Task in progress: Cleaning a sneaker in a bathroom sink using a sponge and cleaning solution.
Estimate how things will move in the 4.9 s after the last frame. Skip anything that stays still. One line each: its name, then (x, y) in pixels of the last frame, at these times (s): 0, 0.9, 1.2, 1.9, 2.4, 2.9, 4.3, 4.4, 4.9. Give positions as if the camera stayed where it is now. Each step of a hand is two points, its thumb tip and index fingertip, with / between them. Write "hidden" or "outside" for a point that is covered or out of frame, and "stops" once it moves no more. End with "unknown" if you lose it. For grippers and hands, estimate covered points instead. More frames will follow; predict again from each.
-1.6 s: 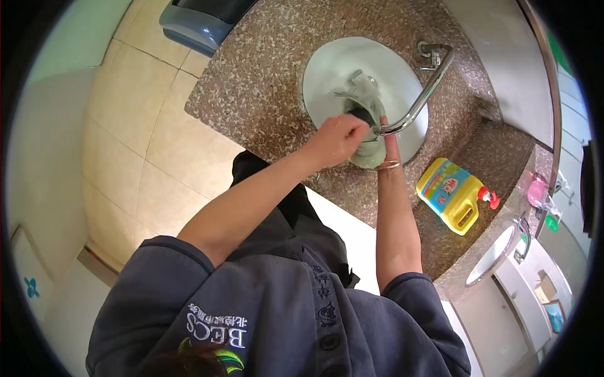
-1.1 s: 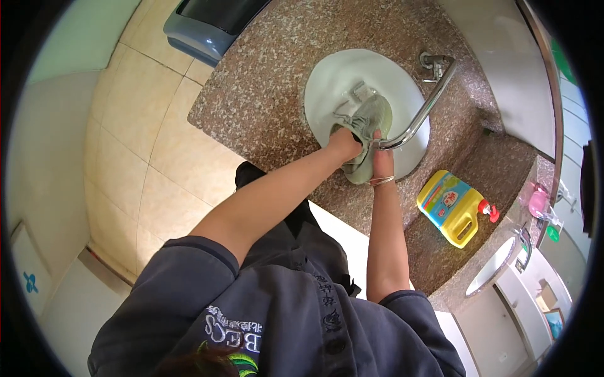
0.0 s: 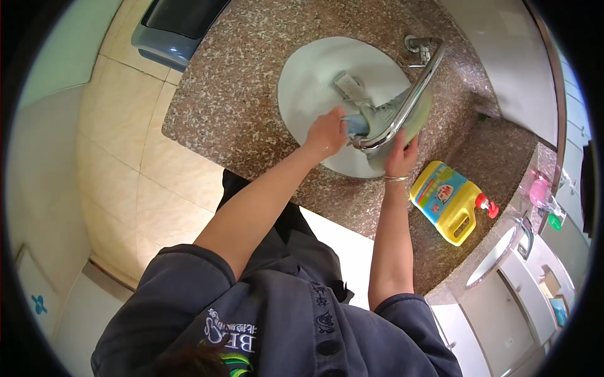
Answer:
pale green knit sneaker: (393, 121) (432, 133) stops
blue shoe insole: (356, 124) (328, 107) (324, 110) (334, 108) (329, 113) (328, 111) (343, 113) stops
rectangular scrub brush: (350, 88) (350, 88) (349, 86) (305, 107) (356, 93) (358, 96) (361, 117) (379, 110) (326, 114)
left hand: (343, 123)/(342, 123) (319, 133)/(331, 117) (301, 140)/(308, 124) (307, 150)/(302, 128) (302, 147)/(306, 128) (299, 145)/(293, 131) (301, 148)/(309, 123) (302, 146)/(309, 122) (302, 142)/(304, 124)
right hand: (401, 129)/(410, 120) (371, 128)/(377, 122) (341, 91)/(362, 79) (314, 112)/(328, 95) (346, 103)/(357, 86) (346, 102)/(362, 93) (343, 118)/(351, 101) (357, 113)/(367, 98) (338, 121)/(341, 104)

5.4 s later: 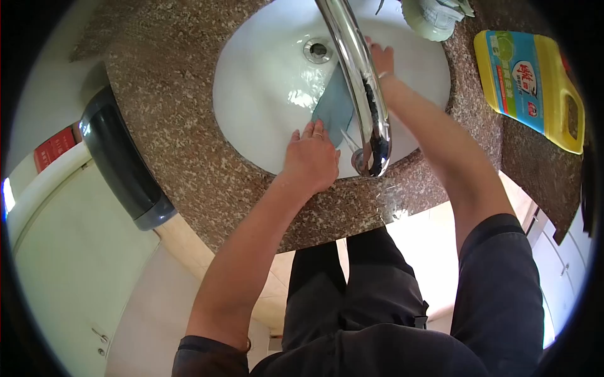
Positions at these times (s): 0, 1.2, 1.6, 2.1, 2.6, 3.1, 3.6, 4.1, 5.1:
pale green knit sneaker: (435, 15) (435, 15) (435, 15) outside (330, 98) (324, 107) (320, 116) (307, 116) (312, 101)
blue shoe insole: (336, 104) (324, 101) (364, 88) (422, 102) (381, 80) (365, 70) (345, 46) (406, 82) (360, 153)
left hand: (321, 149)/(313, 128) (289, 99)/(287, 93) (325, 59)/(319, 56) (395, 10)/(408, 23) (328, 141)/(338, 134) (290, 88)/(319, 65) (299, 99)/(328, 93) (268, 118)/(286, 108) (278, 109)/(286, 96)
right hand: (346, 64)/(332, 41) (343, 98)/(344, 98) (383, 96)/(381, 59) (411, 105)/(409, 116) (362, 83)/(366, 69) (366, 105)/(352, 87) (355, 78)/(352, 34) (414, 109)/(407, 108) (366, 165)/(363, 152)

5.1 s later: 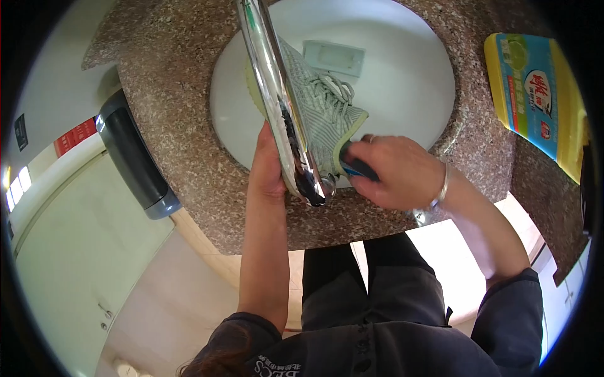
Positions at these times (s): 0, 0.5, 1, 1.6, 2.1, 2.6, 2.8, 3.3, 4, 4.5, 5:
pale green knit sneaker: (313, 109) (322, 106) (345, 100) (318, 87) (339, 106) (374, 101) (359, 109) (375, 118) (354, 118) (365, 115) (362, 164)
blue shoe insole: (359, 166) (378, 208) (381, 188) hidden hidden (384, 121) (369, 127) (383, 140) (384, 137) (402, 162) (381, 195)
chrome swivel faucet spout: (275, 94) (275, 94) (275, 94) (275, 94) (275, 94) (275, 94) (275, 94) (231, 27) (142, 125) stops
left hand: (280, 116)/(293, 101) (296, 121)/(299, 100) (347, 122)/(326, 99) (296, 87)/(337, 78) (328, 103)/(363, 103) (310, 105)/(325, 115) (281, 138)/(263, 113) (298, 166)/(298, 141) (316, 89)/(384, 90) (348, 85)/(396, 85) (316, 139)/(397, 104)
right hand: (362, 179)/(363, 164) (343, 164)/(340, 155) (361, 147)/(351, 142) (330, 105)/(321, 88) (343, 113)/(342, 90) (383, 102)/(381, 96) (365, 94)/(365, 97) (367, 100)/(370, 67) (340, 90)/(328, 52) (358, 131)/(339, 92) (369, 157)/(336, 85)

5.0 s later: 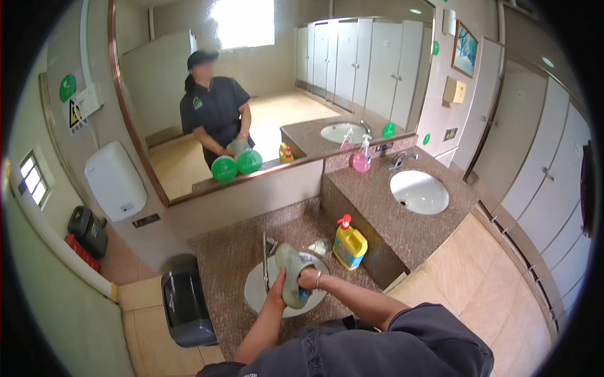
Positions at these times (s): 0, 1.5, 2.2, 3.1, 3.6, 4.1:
pale green knit sneaker: (292, 272) (284, 261) (291, 255) (289, 255) (293, 256) (298, 258)
blue shoe insole: (304, 293) (299, 272) hidden hidden hidden hidden
left hand: (283, 267)/(297, 264) (277, 252)/(289, 254) (284, 248)/(297, 250) (286, 251)/(297, 252) (287, 252)/(297, 252) (292, 255)/(304, 255)
right hand: (295, 277)/(286, 265) (283, 265)/(277, 258) (284, 247)/(282, 245) (292, 247)/(285, 249) (285, 248)/(279, 249) (298, 245)/(291, 246)

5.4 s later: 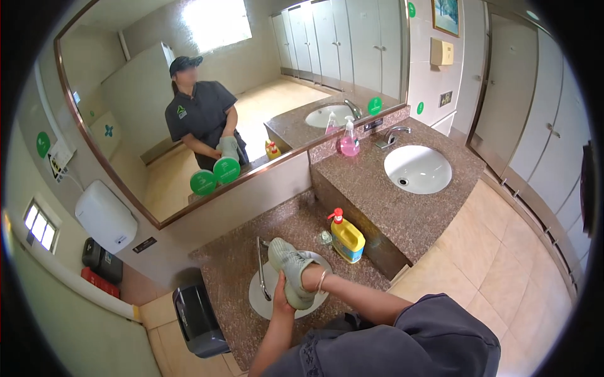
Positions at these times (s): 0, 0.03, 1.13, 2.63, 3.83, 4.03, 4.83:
pale green knit sneaker: (291, 270) (292, 272) (272, 275) (268, 261) (266, 261) (263, 262) (249, 246)
blue shoe insole: hidden hidden (277, 285) (274, 273) (276, 275) hidden hidden
left hand: (279, 272)/(292, 263) (279, 272)/(292, 264) (257, 278)/(273, 265) (267, 271)/(256, 263) (275, 276)/(261, 268) (277, 276)/(268, 274) (257, 265)/(252, 259)
right hand: (288, 277)/(280, 261) (288, 278)/(278, 262) (285, 278)/(287, 256) (288, 262)/(283, 241) (282, 275)/(281, 268) (280, 278)/(278, 266) (278, 279)/(270, 268)

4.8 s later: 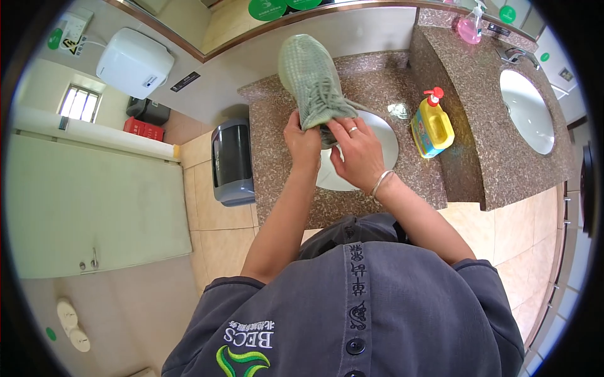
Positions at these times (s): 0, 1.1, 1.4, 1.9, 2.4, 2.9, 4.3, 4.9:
pale green knit sneaker: (315, 89) (333, 108) (314, 105) (321, 99) (303, 91) (311, 87) (309, 85) (302, 79)
blue shoe insole: hidden (339, 139) (327, 137) (328, 136) (317, 127) (331, 120) (332, 130) (322, 124)
left hand: (318, 117)/(314, 107) (340, 146)/(329, 119) (316, 129)/(315, 124) (317, 125)/(323, 121) (305, 119)/(312, 111) (333, 122)/(324, 107) (321, 120)/(306, 110) (307, 116)/(299, 103)
right hand: (339, 144)/(335, 127) (353, 125)/(353, 122) (356, 116)/(363, 115) (335, 141)/(338, 140) (325, 123)/(332, 120) (344, 157)/(345, 146) (336, 120)/(338, 116) (327, 115)/(323, 118)

